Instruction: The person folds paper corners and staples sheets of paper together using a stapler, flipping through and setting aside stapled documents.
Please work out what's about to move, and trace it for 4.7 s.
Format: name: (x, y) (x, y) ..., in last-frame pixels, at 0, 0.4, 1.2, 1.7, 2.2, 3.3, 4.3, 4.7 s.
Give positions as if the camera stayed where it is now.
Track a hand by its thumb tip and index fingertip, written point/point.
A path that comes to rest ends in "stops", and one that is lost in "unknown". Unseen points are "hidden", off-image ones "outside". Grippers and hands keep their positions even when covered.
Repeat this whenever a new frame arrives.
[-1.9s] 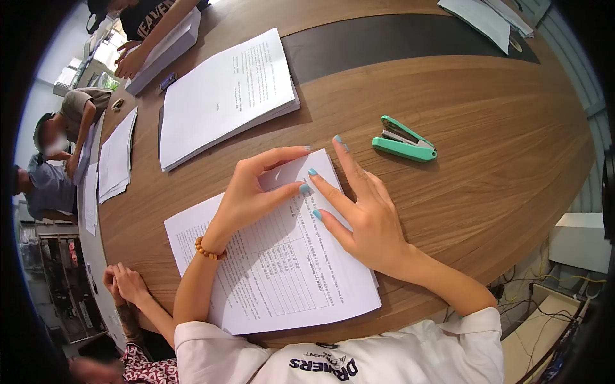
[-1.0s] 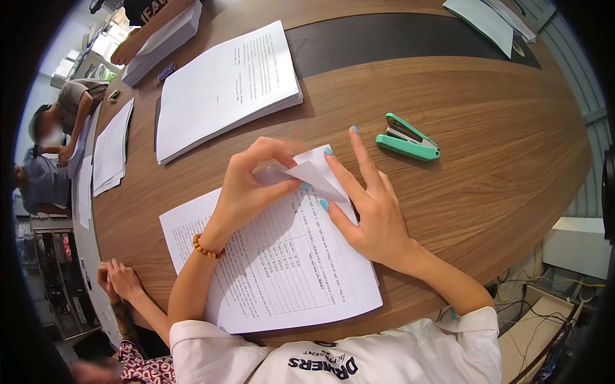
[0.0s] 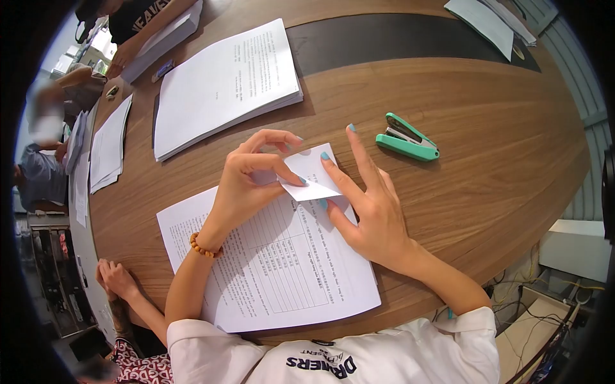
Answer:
set of printed sheets: (272, 245) (268, 246) (265, 250) (270, 252) (268, 252) (252, 255) (247, 257) (255, 253)
left hand: (293, 188)/(300, 182) (290, 188)/(299, 181) (287, 190)/(298, 183) (292, 188)/(296, 182) (291, 188)/(297, 187) (295, 192)/(297, 191) (295, 188)/(301, 164) (296, 175)/(308, 147)
right hand: (332, 209)/(328, 164) (339, 205)/(317, 170) (339, 202)/(317, 175) (330, 210)/(335, 160) (332, 209)/(322, 176) (344, 204)/(330, 161) (343, 203)/(325, 163) (340, 169)/(331, 141)

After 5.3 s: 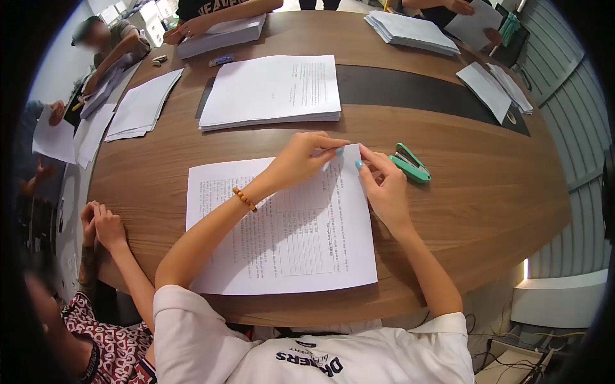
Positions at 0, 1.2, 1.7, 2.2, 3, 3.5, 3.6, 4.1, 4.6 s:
mint green stapler: (410, 164) (410, 164) (404, 163) (374, 159) (370, 156) (369, 157) (369, 157) (423, 162) (430, 161)
set of printed sheets: (283, 226) (288, 224) (285, 224) (274, 219) (275, 218) (275, 218) (276, 218) (279, 217) (259, 86)
left hand: (335, 155)/(347, 142) (333, 156)/(344, 148) (332, 155)/(342, 145) (334, 158)/(345, 148) (334, 158)/(346, 148) (333, 159)/(346, 151) (335, 158)/(346, 151) (320, 150)/(327, 140) (214, 62)/(223, 53)
right hand: (358, 164)/(360, 147) (359, 159)/(355, 150) (398, 165)/(413, 149) (364, 172)/(379, 158) (362, 170)/(376, 157) (360, 167)/(378, 157) (361, 169)/(379, 159) (426, 147)/(411, 154) (438, 148)/(418, 151)

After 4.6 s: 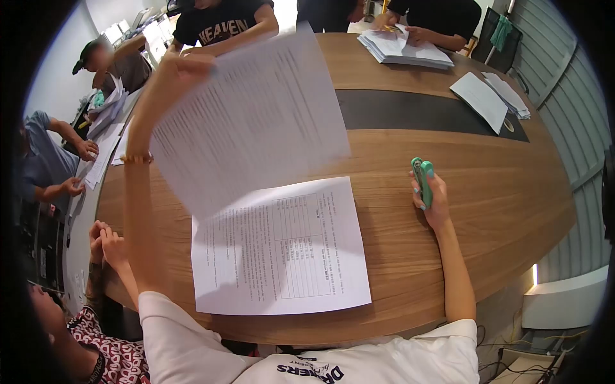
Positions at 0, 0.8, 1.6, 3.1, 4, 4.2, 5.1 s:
mint green stapler: (423, 182) (421, 181) (418, 180) (404, 192) stops
set of printed sheets: (252, 120) (274, 112) (276, 114) stops
left hand: (210, 97)/(218, 88) (251, 140)/(267, 128) (263, 142)/(274, 134) (322, 203)/(320, 197) (322, 201)/(330, 192) (322, 202)/(327, 194) (321, 202)/(327, 197)
right hand: (429, 169)/(411, 173) (426, 170)/(409, 171) (419, 173)/(408, 173) (346, 214)/(345, 187) stops

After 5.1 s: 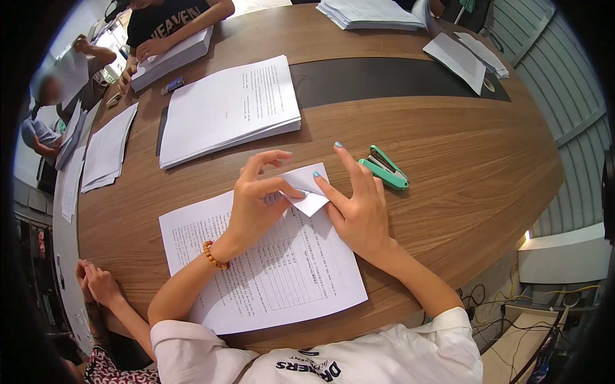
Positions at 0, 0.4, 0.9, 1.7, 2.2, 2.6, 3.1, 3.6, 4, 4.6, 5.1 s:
mint green stapler: (385, 170) (385, 170) (385, 170) (385, 170) (385, 170) (385, 170) (362, 172) (339, 171) (340, 168) (337, 168) (406, 174)
left hand: (294, 198)/(299, 193) (291, 198)/(296, 191) (293, 197)/(300, 169) (294, 195)/(304, 164) (297, 174)/(303, 161) (298, 174)/(303, 161) (295, 175)/(301, 162) (293, 176)/(303, 163) (297, 175)/(304, 166) (300, 179)/(304, 171) (261, 204)/(261, 184)
right hand: (327, 203)/(321, 178) (328, 202)/(324, 175) (327, 194)/(327, 161) (325, 178)/(322, 162) (324, 176)/(320, 164) (335, 165)/(337, 151) (355, 191)/(360, 165) (333, 188)/(348, 171) (335, 184)/(345, 170) (334, 179)/(346, 167) (398, 186)/(399, 181)

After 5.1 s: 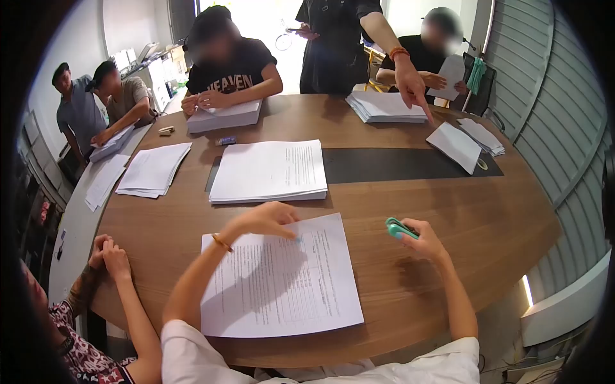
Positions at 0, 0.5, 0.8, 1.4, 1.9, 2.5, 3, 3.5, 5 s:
mint green stapler: (403, 230) (422, 240) (415, 237) stops
set of printed sheets: (281, 278) (270, 113) (271, 165) stops
thick stack of printed sheets: hidden (282, 279) (282, 279) (282, 279) (329, 277) (332, 277) (332, 277) (332, 277) (340, 278)
left hand: (295, 239)/(296, 226) (266, 146)/(279, 140) (278, 193)/(283, 182) (182, 258)/(192, 249) (251, 260)/(251, 248) (305, 314)/(298, 301) (318, 307)/(313, 294) outside (379, 232)/(378, 216)
right hand: (395, 235)/(397, 234) (424, 234)/(414, 237) (412, 237)/(409, 236) (380, 241)/(370, 232) (396, 252)/(397, 234) (371, 330)/(369, 326) (374, 315)/(375, 310) (371, 355)/(369, 346) (409, 222)/(393, 219)

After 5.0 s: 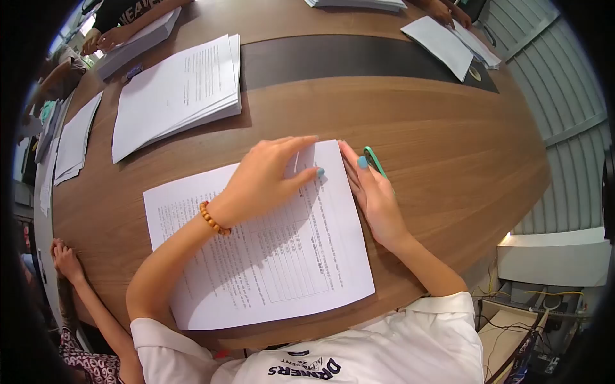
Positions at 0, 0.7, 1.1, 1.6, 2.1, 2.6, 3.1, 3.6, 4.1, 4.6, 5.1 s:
right hand: (361, 157)/(339, 145) (358, 163)/(337, 146) (364, 163)/(339, 147) (355, 168)/(338, 147) (348, 170)/(333, 150) (349, 174)/(335, 148) (346, 177)/(335, 150) (346, 172)/(334, 145) (345, 172)/(336, 146) unknown

